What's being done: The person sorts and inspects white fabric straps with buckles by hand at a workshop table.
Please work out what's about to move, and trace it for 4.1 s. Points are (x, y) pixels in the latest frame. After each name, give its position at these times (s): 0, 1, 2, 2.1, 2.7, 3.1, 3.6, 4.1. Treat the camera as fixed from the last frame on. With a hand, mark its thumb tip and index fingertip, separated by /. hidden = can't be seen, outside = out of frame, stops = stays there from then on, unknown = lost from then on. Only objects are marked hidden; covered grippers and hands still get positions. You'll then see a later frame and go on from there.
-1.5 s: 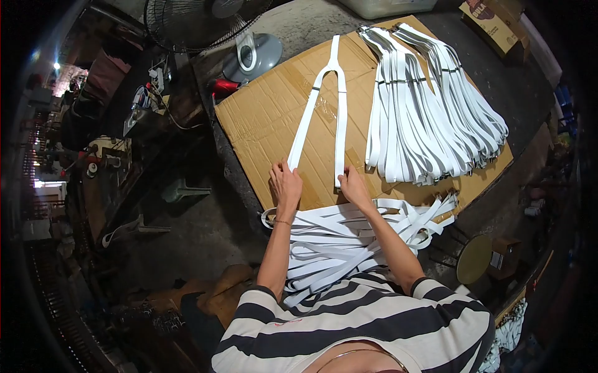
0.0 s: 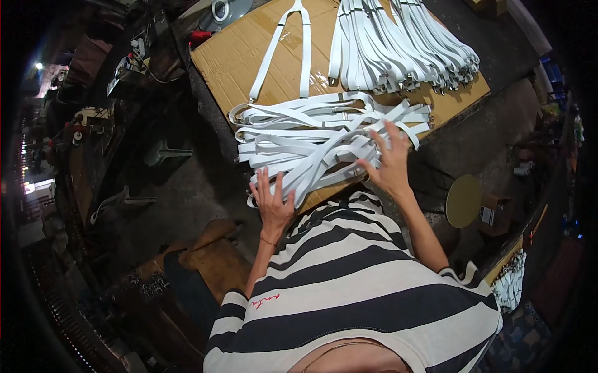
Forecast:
white Y-shaped suspender strap: (335, 147) (369, 146) (568, 163) (568, 203) (516, 220) (521, 227) (452, 253) (413, 277)
left hand: (292, 191)/(281, 173) (362, 182)/(349, 174) (365, 156)/(343, 157) (364, 155)/(346, 158) (434, 208)/(428, 210) (506, 249)/(497, 252) (455, 251)/(458, 245) (416, 283)/(416, 286)
right hand: (367, 154)/(377, 133) (409, 135)/(406, 125) unknown

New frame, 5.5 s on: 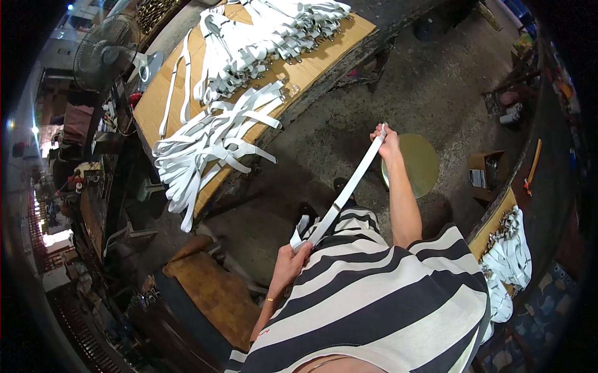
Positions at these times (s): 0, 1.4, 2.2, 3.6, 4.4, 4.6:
white Y-shaped suspender strap: (335, 207) (379, 310) (330, 220) (258, 235) (243, 269) (243, 274)
left hand: (309, 243)/(307, 257) (280, 342)/(278, 335) (319, 212)/(331, 211) (224, 225)/(226, 225) (186, 291)/(188, 289) (174, 310)/(174, 304)
right hand: (387, 123)/(380, 125) (559, 160)/(558, 157) (365, 198)/(357, 207) (260, 246)/(267, 249) (264, 270)/(276, 272) (286, 262)/(299, 265)

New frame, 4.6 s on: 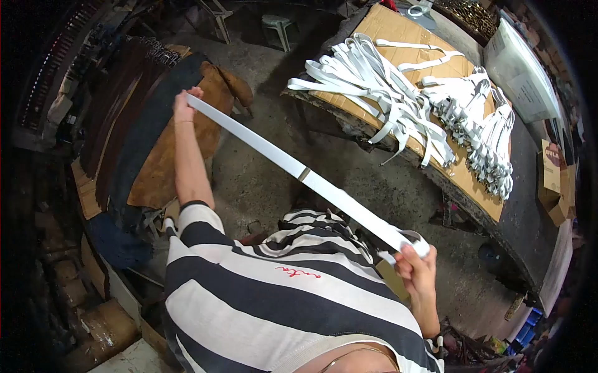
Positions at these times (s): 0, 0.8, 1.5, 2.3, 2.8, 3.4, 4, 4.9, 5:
white Y-shaped suspender strap: (313, 181) (264, 268) (339, 217) (432, 270) (439, 258) (444, 214) (444, 64) (422, 19) (432, 13)
left hand: (182, 90)/(192, 88) (101, 71)/(102, 68) (279, 159)/(284, 167) (429, 269)/(428, 263) (432, 269)/(431, 263) (433, 219)/(432, 219) (406, 126)/(416, 122) (397, 80)/(407, 84) (414, 68)/(428, 71)
right hand: (405, 243)/(400, 253) (418, 343)/(420, 336) (380, 250)/(385, 259) (445, 268)/(450, 256) (467, 260)/(463, 263) (464, 195)/(444, 187) (486, 19)/(471, 9) outside outside

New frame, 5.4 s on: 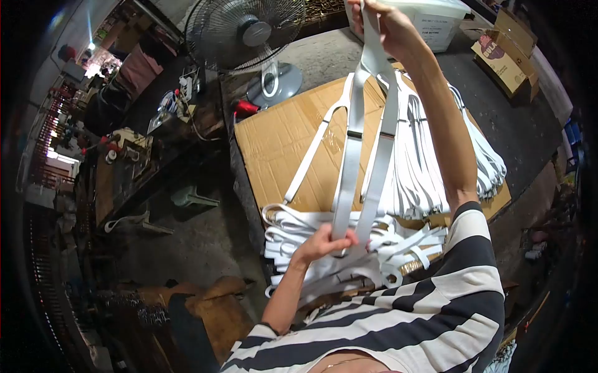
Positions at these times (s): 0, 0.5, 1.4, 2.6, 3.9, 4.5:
white Y-shaped suspender strap: (354, 140) (324, 132) (329, 135) (341, 143) (322, 138) (322, 138)
left hand: (349, 245)/(355, 240) (309, 206)/(312, 201) (297, 187)/(314, 190) (343, 117)/(337, 101) (327, 210)/(325, 203) (330, 268)/(328, 264)
right hand: (366, 2)/(351, 4) (346, 58)/(347, 60) (347, 74)/(351, 73) (349, 109)/(350, 105) (357, 115)/(364, 112) (370, 277)/(374, 267)

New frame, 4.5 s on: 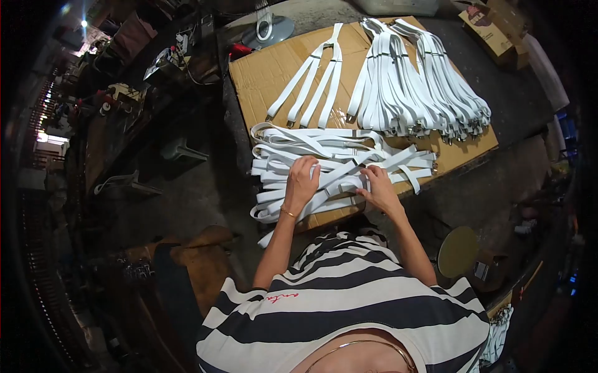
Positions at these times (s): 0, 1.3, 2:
white Y-shaped suspender strap: (329, 180) (337, 229) (385, 207)
left hand: (317, 167)/(315, 163) (363, 226)/(369, 220) (337, 205)/(322, 191)
right hand: (359, 185)/(362, 174) (374, 228)/(381, 210) (432, 179)/(423, 123)

